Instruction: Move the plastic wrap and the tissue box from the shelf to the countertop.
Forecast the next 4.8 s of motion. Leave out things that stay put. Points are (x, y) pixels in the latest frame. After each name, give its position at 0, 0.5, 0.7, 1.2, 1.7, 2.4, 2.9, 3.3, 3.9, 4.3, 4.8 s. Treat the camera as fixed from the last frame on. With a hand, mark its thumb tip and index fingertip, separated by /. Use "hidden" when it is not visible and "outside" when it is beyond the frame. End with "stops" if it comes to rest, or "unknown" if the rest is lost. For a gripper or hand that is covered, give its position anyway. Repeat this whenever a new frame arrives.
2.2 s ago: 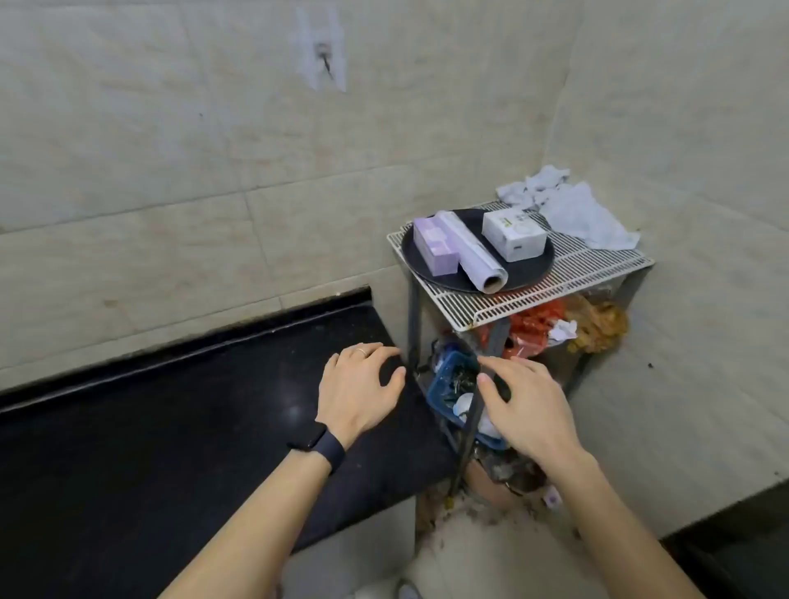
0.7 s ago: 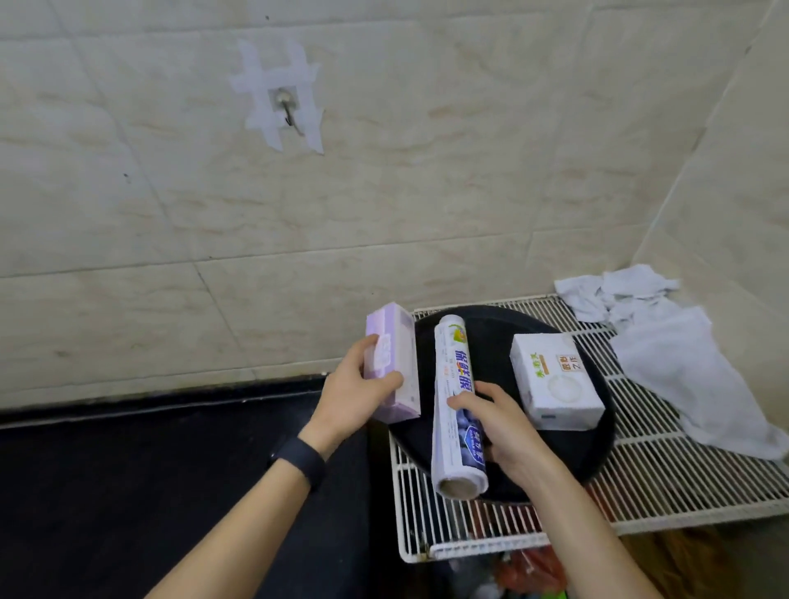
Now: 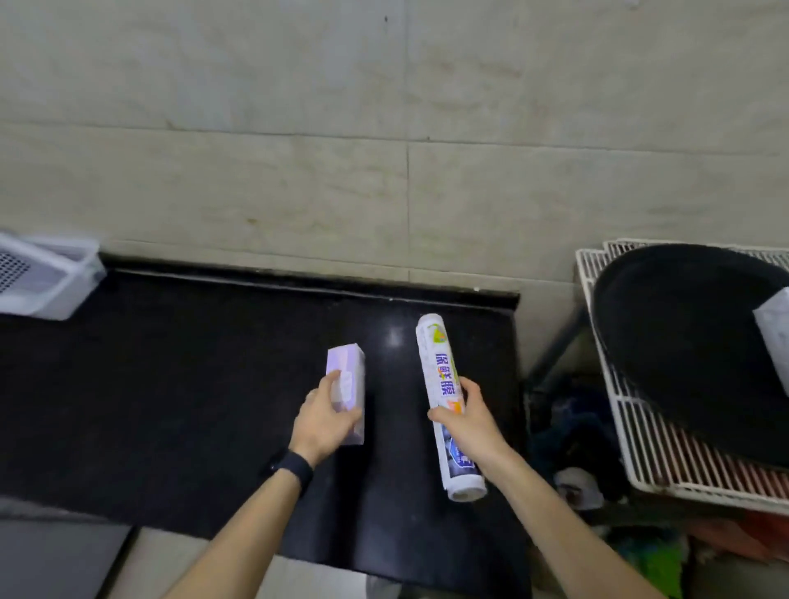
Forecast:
purple tissue box: (346, 390) (307, 398) (305, 402) (306, 404) (306, 391) stops
printed plastic wrap package sleeve: (449, 405) (348, 413) (335, 424) (330, 427) (332, 441) stops
white tissue pack with gold print: (777, 333) (777, 333) (777, 333) (777, 333) (777, 333) (777, 333) outside outside (500, 320) (394, 406) (400, 420)
left hand: (359, 411)/(338, 371) (316, 434)/(302, 393) (317, 434)/(301, 392) (312, 428)/(303, 392) (330, 417)/(339, 389) (697, 329)/(712, 287) (722, 357)/(709, 317) (718, 356)/(705, 318) (400, 349)/(403, 324) (305, 430)/(304, 398) (312, 444)/(305, 408)
right hand: (429, 414)/(451, 382) (339, 437)/(374, 401) (316, 450)/(356, 407) (318, 457)/(340, 407) (367, 434)/(373, 406) outside outside outside (487, 366)/(539, 310) (366, 445)/(404, 399) (364, 463)/(412, 422)

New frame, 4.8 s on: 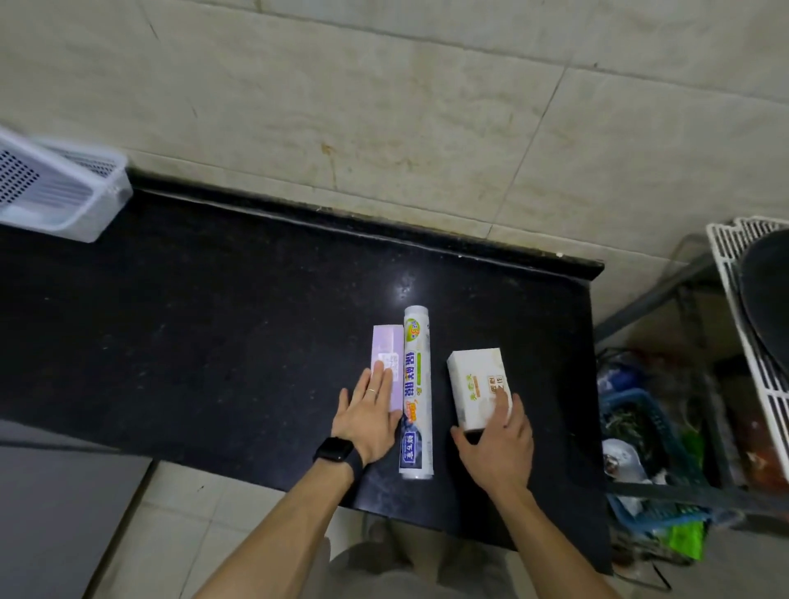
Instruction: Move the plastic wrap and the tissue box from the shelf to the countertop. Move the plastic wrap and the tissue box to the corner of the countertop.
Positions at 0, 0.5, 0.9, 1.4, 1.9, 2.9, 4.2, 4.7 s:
purple tissue box: (387, 364) (386, 362) (341, 394) (229, 415) outside outside outside outside
printed plastic wrap package sleeve: (417, 393) (416, 384) (411, 386) (344, 382) (31, 404) outside outside outside
left hand: (398, 406)/(386, 367) (407, 396)/(384, 360) (358, 437)/(335, 396) (251, 452)/(215, 429) outside outside outside outside
right hand: (452, 428)/(503, 391) (403, 418)/(419, 391) (391, 426)/(420, 384) (336, 427)/(352, 383) (22, 454)/(41, 393) outside outside outside

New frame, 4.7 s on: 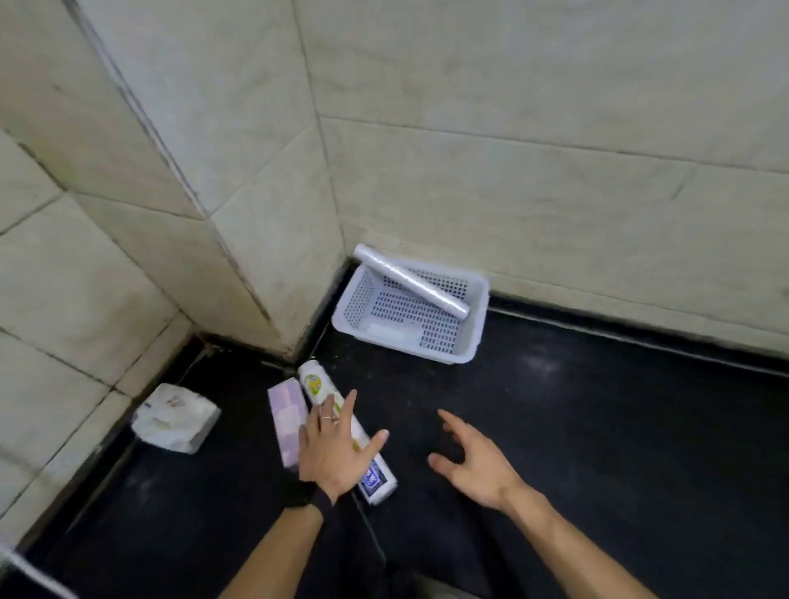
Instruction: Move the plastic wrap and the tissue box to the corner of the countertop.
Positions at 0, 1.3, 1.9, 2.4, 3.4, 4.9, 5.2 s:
white tissue pack with gold print: outside outside outside outside outside (203, 480) (210, 475)
left hand: (385, 427)/(350, 387) outside outside outside outside (215, 557)/(188, 544) (210, 545)/(185, 531)
right hand: (430, 457)/(442, 408) outside outside outside outside/(502, 598) (227, 524)/(218, 455) (248, 485)/(250, 436)

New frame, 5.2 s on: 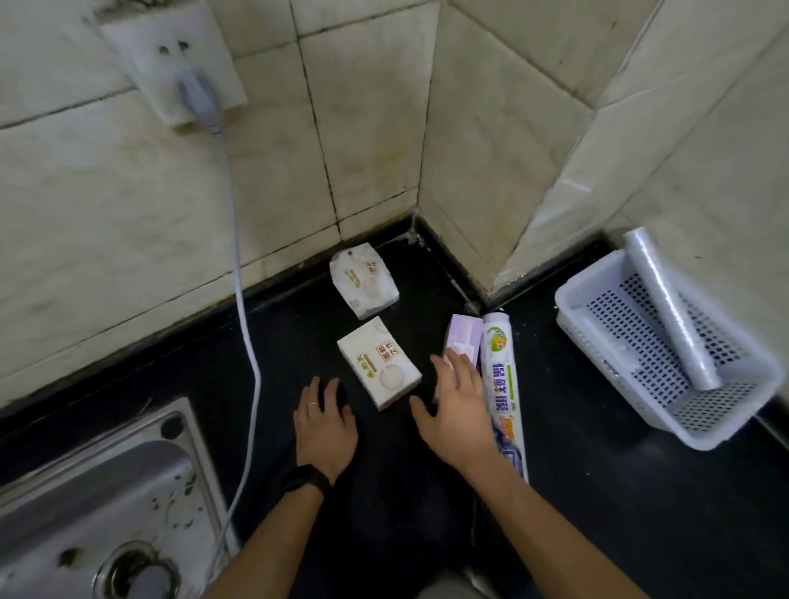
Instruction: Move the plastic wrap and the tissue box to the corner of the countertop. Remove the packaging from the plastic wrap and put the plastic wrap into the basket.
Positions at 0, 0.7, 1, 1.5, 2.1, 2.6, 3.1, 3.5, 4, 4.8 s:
printed plastic wrap package sleeve: (503, 393) (491, 397) (519, 412) (581, 460) (594, 470) (590, 471) (611, 514) (616, 513) (609, 522) (597, 533)
thick pale pink plastic wrap roll: hidden hidden hidden hidden hidden hidden (538, 352) (514, 363) (531, 395) (685, 426)
left hand: (346, 410)/(332, 381) (455, 431)/(463, 377) (466, 434)/(465, 382) (617, 405)/(591, 407) (662, 433)/(635, 408) (639, 365)/(628, 374) (535, 277)/(509, 287) (490, 290)/(462, 304) (503, 326)/(480, 334) (683, 350)/(677, 351)
right hand: (413, 397)/(435, 355) (486, 477)/(522, 462) (531, 496)/(538, 490) outside/(641, 575) (634, 537)/(627, 500) (624, 551)/(625, 518) (658, 596)/(669, 582) outside/(694, 598) outside/(680, 573) (726, 510)/(755, 460)

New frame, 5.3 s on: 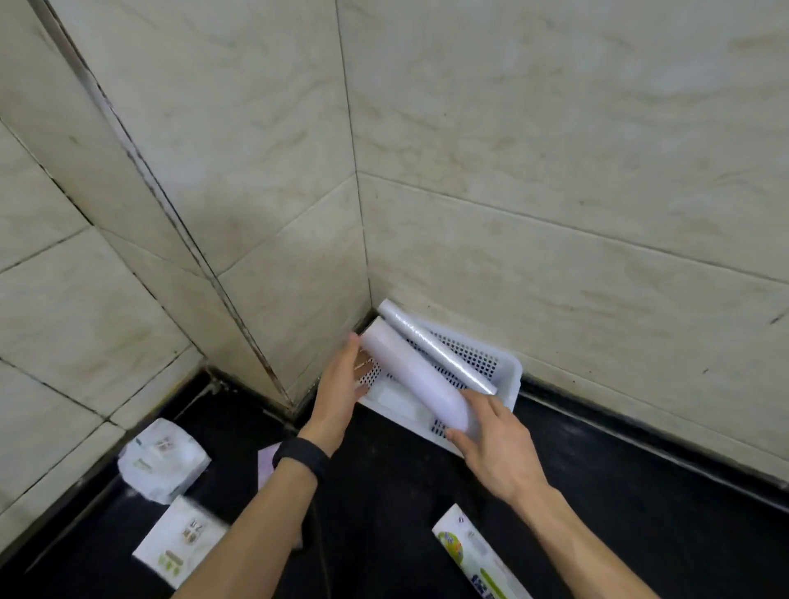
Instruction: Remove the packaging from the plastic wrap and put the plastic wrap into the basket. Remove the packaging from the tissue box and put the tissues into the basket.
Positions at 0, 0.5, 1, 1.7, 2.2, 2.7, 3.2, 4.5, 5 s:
purple tissue box: (268, 467) (268, 467) (268, 467) (268, 467) (268, 467) (268, 467) (274, 485) outside outside
thick pale pink plastic wrap roll: (418, 375) (411, 358) (416, 352) (420, 354) (424, 357) (430, 366) stops
left hand: (356, 335)/(372, 336) (376, 390)/(357, 359) (374, 393)/(357, 360) (375, 394)/(357, 360) (375, 388)/(359, 357) (322, 491)/(304, 454) (291, 537)/(272, 496) outside/(377, 572) outside/(399, 569)
right hand: (448, 428)/(459, 389) (432, 388)/(441, 366) (434, 383)/(442, 355) (457, 392)/(464, 361) (465, 400)/(468, 364) (408, 487)/(403, 454) (366, 579)/(371, 536) outside outside/(430, 586)

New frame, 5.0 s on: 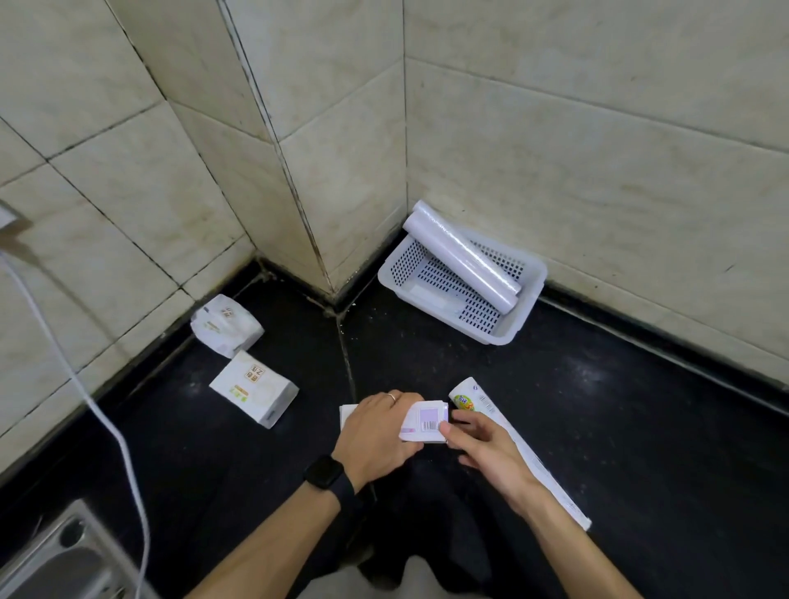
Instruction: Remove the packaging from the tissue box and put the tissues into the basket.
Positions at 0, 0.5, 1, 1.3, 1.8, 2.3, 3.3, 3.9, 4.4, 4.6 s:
purple tissue box: (409, 421) (418, 423) (422, 411) (431, 415) (424, 410) (417, 411) (414, 409) (411, 407) (414, 418) (410, 416)
left hand: (424, 437)/(422, 399) (429, 439)/(429, 394) (427, 432)/(424, 390) (435, 433)/(430, 386) (426, 430)/(422, 381) (424, 431)/(429, 397) (423, 432)/(428, 370) (418, 425)/(430, 369) (424, 437)/(435, 381) (415, 435)/(428, 381)
right hand: (441, 424)/(446, 413) (445, 419)/(444, 413) (477, 400)/(464, 400) (461, 411)/(449, 415) (466, 413)/(470, 393) (452, 423)/(453, 420) (434, 417)/(442, 391) (431, 414)/(430, 395) (435, 422)/(453, 433) (448, 419)/(472, 434)

